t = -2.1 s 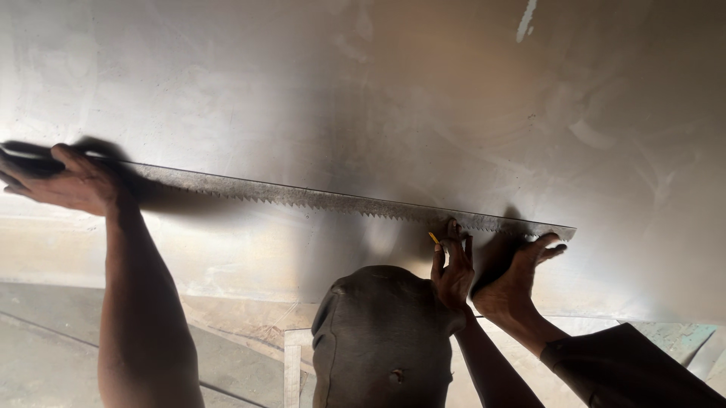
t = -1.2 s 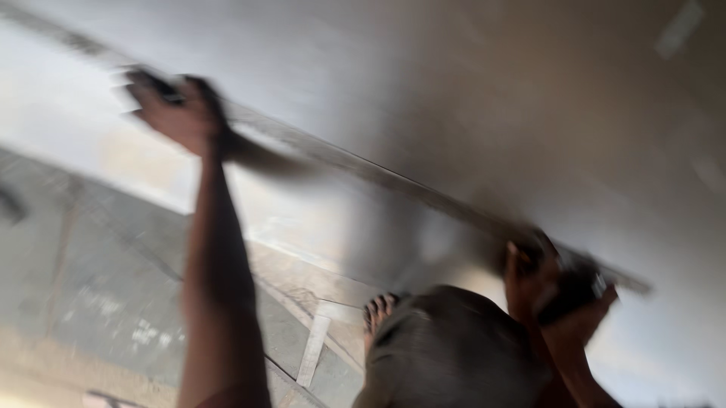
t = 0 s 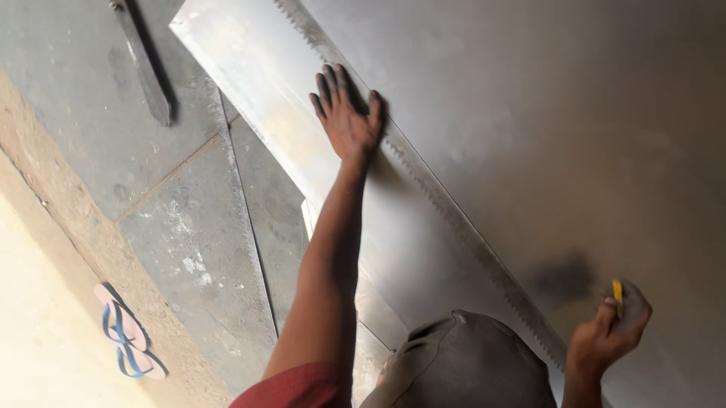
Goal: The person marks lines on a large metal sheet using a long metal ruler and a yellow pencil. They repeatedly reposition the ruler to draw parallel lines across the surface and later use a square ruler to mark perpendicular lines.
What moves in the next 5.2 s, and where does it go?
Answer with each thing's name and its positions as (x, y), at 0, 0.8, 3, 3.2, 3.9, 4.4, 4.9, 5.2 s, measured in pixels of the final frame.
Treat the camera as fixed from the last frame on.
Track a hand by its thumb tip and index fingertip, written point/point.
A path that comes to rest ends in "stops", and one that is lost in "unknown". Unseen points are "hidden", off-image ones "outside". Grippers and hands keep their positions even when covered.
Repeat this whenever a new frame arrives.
long serrated saw-blade ruler: (411, 161) (336, 53) (445, 230) (447, 230) (422, 174) (441, 225) (443, 231) (422, 182)
yellow pencil: (617, 291) outside (554, 383) (558, 384) (573, 380) (566, 389) (565, 391) (588, 384)
left hand: (376, 91)/(335, 62) (390, 112)/(362, 86) unknown
right hand: (608, 299)/(617, 287) outside (542, 368)/(581, 375) (546, 370)/(583, 380) (558, 378)/(586, 379) (559, 378)/(590, 384) (557, 378)/(588, 383) (578, 363)/(608, 364)

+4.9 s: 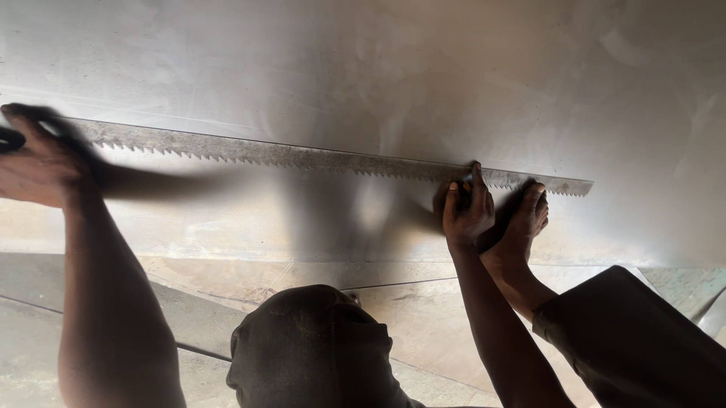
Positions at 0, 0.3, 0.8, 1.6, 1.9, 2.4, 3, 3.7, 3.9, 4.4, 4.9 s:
long serrated saw-blade ruler: (272, 154) (186, 135) (131, 128) outside (140, 124) (147, 121) (263, 142) (260, 149) (258, 148) (237, 147) (176, 133)
yellow pencil: (466, 187) (473, 168) (22, 27) outside hidden hidden hidden (479, 191) (477, 190) (477, 188) hidden
left hand: (36, 131)/outside (29, 102)/outside (40, 90)/outside (73, 97)/(7, 87) (44, 92)/outside (17, 97)/outside outside (12, 93)/outside (19, 97)/outside (18, 107)/outside (25, 101)/outside
right hand: (455, 183)/(477, 165) (456, 159)/(475, 139) (42, 31)/(21, 12) outside (464, 135)/(412, 125) (223, 102)/(187, 101) (600, 177)/(577, 162) (459, 183)/(486, 164) (460, 182)/(486, 163) (460, 180)/(485, 161) (461, 175)/(476, 167)

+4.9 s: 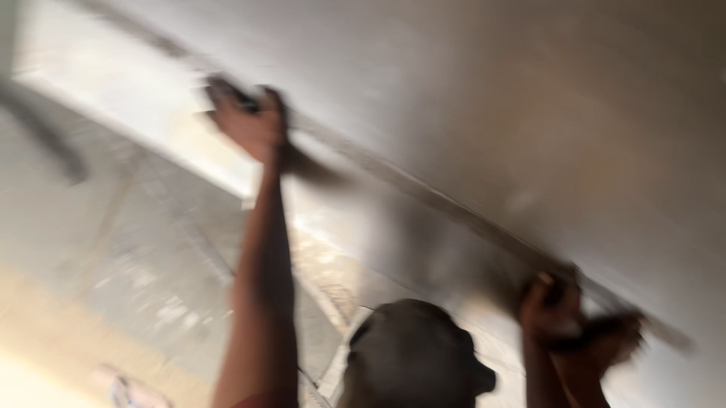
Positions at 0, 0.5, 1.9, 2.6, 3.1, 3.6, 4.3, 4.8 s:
long serrated saw-blade ruler: (340, 145) (348, 142) (388, 194) (341, 148) (343, 140) (246, 75) (360, 147) (336, 146)
yellow pencil: hidden hidden (559, 296) (575, 277) (267, 1) outside hidden hidden
left hand: (262, 89)/(214, 76) (269, 81)/(217, 64) (243, 97)/(219, 100) (268, 93)/(225, 81) (280, 91)/(233, 74) (299, 106)/(259, 87) (275, 94)/(237, 73) (248, 90)/(210, 82)
right hand: (547, 274)/(564, 273) (544, 280)/(567, 273) (545, 284)/(575, 278) (565, 254)/(584, 251) (279, 13)/outside outside (576, 249)/(533, 221) (434, 174)/(398, 163)

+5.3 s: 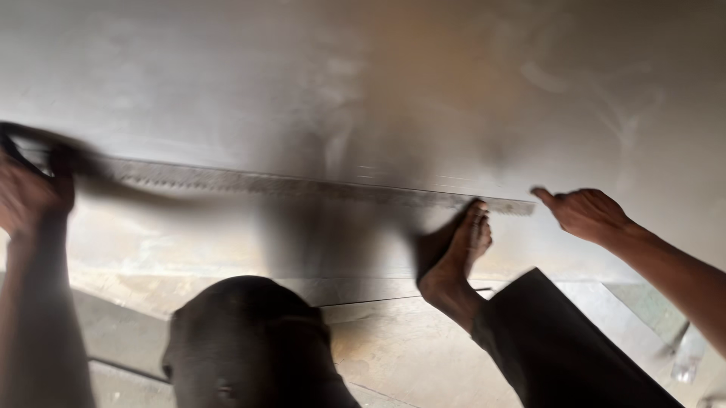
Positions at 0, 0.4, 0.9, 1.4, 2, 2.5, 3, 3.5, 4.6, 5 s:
long serrated saw-blade ruler: (200, 172) (234, 182) (290, 156) (366, 49) (433, 6) (445, 19) (423, 36) (421, 47) (427, 20) (451, 30)
right hand: (563, 211)/(536, 190) (481, 198)/(486, 180) (478, 167)/(486, 163) (550, 143)/(555, 153) (536, 245)/(542, 246) (497, 184)/(514, 191) (400, 202)/(412, 222) (403, 209)/(409, 224) (411, 208)/(415, 220) (461, 114)/(473, 113)

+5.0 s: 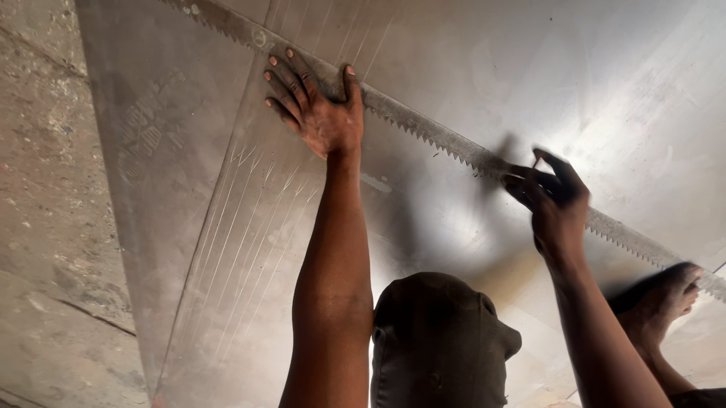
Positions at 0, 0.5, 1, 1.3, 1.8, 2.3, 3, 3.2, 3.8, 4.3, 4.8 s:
long serrated saw-blade ruler: (437, 135) (408, 107) (427, 119) (422, 129) (428, 139) (417, 140) (461, 169) (454, 164) (430, 143) (428, 134) (425, 133)
yellow pencil: (535, 163) (341, 30) (456, 126) (514, 174) (597, 243) (596, 251) (598, 256) (600, 256) (602, 252) (485, 72) (327, 32)
left hand: (348, 67)/(287, 51) (366, 67)/(300, 48) (353, 75)/(303, 52) (345, 65)/(289, 53) (330, 65)/(271, 56) (324, 69)/(269, 56) (308, 73)/(260, 57) (314, 71)/(264, 56) (333, 70)/(278, 56) (338, 71)/(283, 55) (344, 71)/(287, 57)
right hand: (526, 177)/(532, 151) (368, 44)/(349, 19) (438, 105)/(413, 87) (684, 272)/(653, 234) (588, 240)/(614, 231) (590, 242)/(619, 237) (593, 244)/(624, 238) (595, 245)/(625, 239) (599, 244)/(624, 239) (509, 88)/(491, 73) (346, 22)/(338, 22)

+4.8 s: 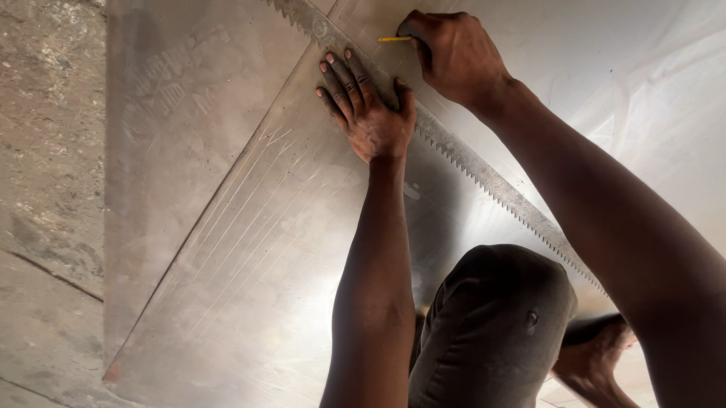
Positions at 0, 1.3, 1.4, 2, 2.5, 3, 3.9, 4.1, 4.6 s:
long serrated saw-blade ruler: (454, 151) (426, 140) (433, 148) (475, 174) (509, 163) (547, 9) outside stops
yellow pencil: (396, 40) (653, 286) (666, 281) (698, 274) hidden hidden outside outside outside
L-shaped metal square ruler: (721, 298) (721, 298) (721, 298) (690, 300) outside (584, 336) (158, 109) (250, 106) (282, 121)
left hand: (396, 77)/(343, 52) (364, 71)/(324, 48) (361, 68)/(320, 43) (489, 189)/(480, 130) (516, 164)/(507, 99) (654, 158)/(631, 127) (217, 146)/(158, 123) (232, 207)/(219, 200) (267, 198)/(235, 194)
right hand: (418, 34)/(409, 33) (660, 312)/(673, 297) (658, 297)/(677, 287) (672, 261)/(687, 277) outside outside/(718, 366) outside outside outside

